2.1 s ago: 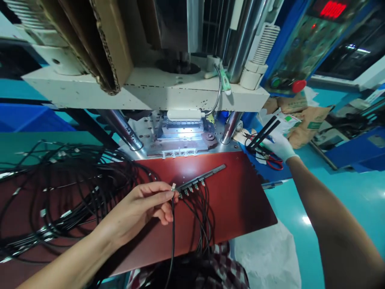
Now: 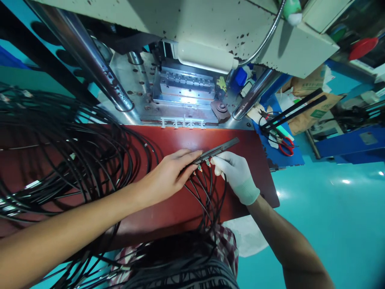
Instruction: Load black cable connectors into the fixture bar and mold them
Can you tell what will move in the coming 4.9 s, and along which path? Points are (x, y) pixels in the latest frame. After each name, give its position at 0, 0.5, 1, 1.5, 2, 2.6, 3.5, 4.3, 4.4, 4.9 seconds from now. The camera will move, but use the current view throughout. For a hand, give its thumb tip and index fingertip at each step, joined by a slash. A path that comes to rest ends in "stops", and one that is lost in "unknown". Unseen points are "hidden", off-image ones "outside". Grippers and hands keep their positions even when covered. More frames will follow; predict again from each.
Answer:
metal fixture bar with cable connectors: (212, 153) (203, 155) (200, 155) (202, 152) (198, 147) (203, 146) (205, 155) (206, 156) stops
black cable with metal connector: (223, 197) (219, 190) (219, 189) (219, 187) (222, 179) (219, 187) (220, 192) (221, 190) (220, 191) hidden
black cable with metal connector: hidden hidden hidden hidden (207, 225) (230, 203) (225, 196) (225, 196) (224, 197) (221, 208)
left hand: (196, 165)/(205, 153) (193, 163)/(204, 159) (192, 166)/(209, 162) (194, 163)/(205, 155) (193, 159)/(200, 146) (191, 158)/(199, 146) (192, 167)/(202, 153) (192, 169)/(204, 154) stops
right hand: (213, 158)/(214, 171) (226, 162)/(223, 162) (182, 185)/(192, 191) (227, 166)/(221, 161) (213, 219)/(217, 212) (235, 172)/(229, 172) (217, 159)/(219, 173) (217, 158)/(221, 173) (217, 158)/(221, 173) (215, 168)/(216, 167)

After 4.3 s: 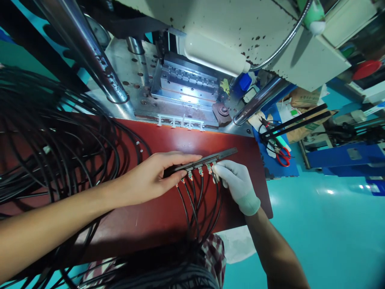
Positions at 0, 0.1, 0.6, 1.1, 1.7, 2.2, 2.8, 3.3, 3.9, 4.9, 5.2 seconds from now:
black cable with metal connector: (220, 207) (219, 208) (216, 221) (216, 219) (218, 209) (218, 210) (216, 217) (216, 217) (216, 218) (214, 224) (214, 224)
left hand: (187, 175)/(201, 159) (186, 175)/(202, 159) (185, 175)/(203, 160) (185, 175)/(202, 159) (187, 174)/(201, 159) (187, 174)/(203, 160) (186, 173)/(202, 161) (186, 173)/(202, 160) (186, 173)/(202, 160) (185, 172)/(205, 165) (186, 176)/(204, 167)
right hand: (214, 165)/(218, 182) (214, 165)/(218, 181) (211, 175)/(212, 174) (213, 172)/(212, 177) (219, 173)/(218, 170) (217, 171)/(217, 175) (212, 172)/(214, 179) (211, 173)/(214, 179) (210, 172)/(213, 176) (206, 175)/(208, 183) (205, 175)/(208, 182)

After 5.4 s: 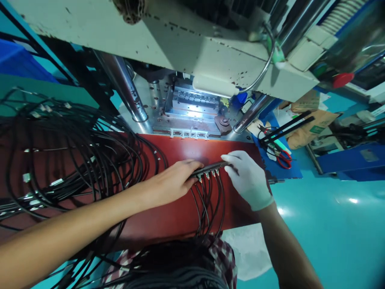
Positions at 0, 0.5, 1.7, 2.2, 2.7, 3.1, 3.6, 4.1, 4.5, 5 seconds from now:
metal fixture bar with cable connectors: (208, 169) (209, 155) (198, 157) stops
slotted metal fixture bar: (189, 136) (189, 136) (184, 138) (180, 133) (185, 133) (189, 133) (194, 135) stops
white plastic molding runner: (189, 133) (189, 133) (182, 136) (307, 205) hidden hidden hidden hidden hidden hidden
black cable with metal connector: (218, 201) (216, 187) (217, 184) stops
black cable with metal connector: (224, 204) (222, 190) (223, 186) stops
left hand: (196, 178)/(205, 171) (197, 161)/(205, 157) (169, 135)/(175, 132) (169, 136)/(169, 131) unknown
right hand: (225, 166)/(220, 159) (223, 156)/(218, 151) (198, 136)/(196, 137) (312, 210)/(308, 208) (291, 218)/(288, 220) (209, 138)/(206, 129) (207, 136)/(205, 132) stops

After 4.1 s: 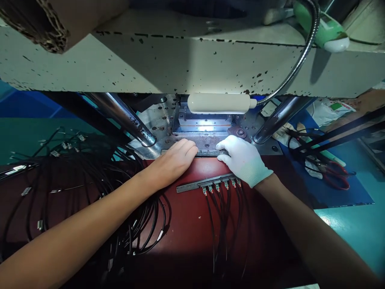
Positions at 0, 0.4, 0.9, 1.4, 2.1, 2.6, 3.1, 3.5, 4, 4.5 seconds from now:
slotted metal fixture bar: (205, 153) (205, 153) (204, 153) (204, 152) (205, 153) (205, 153) (206, 155) (213, 155) hidden hidden
left hand: (195, 157)/(194, 157) (194, 154)/(193, 156) (193, 155)/(193, 156) (196, 154)/(192, 157) (195, 154)/(198, 149) (196, 154)/(197, 148) (197, 156)/(196, 151) (200, 155)/(201, 151) unknown
right hand: (220, 154)/(218, 149) (220, 154)/(218, 149) (220, 154)/(218, 149) (220, 154)/(218, 150) (220, 154)/(218, 149) (222, 151)/(219, 150) (228, 148)/(219, 144) (240, 131)/(233, 126) (245, 128)/(240, 121) (244, 127)/(238, 121)

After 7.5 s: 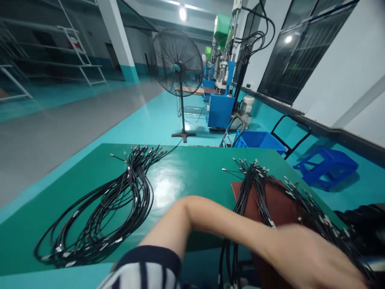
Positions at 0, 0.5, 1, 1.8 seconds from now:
black cable with metal connector: (161, 157) (180, 156) (198, 161) (198, 161)
left hand: (325, 278)/(311, 270) (187, 158)/(184, 156) (278, 234)/(287, 224) (267, 233)/(259, 232)

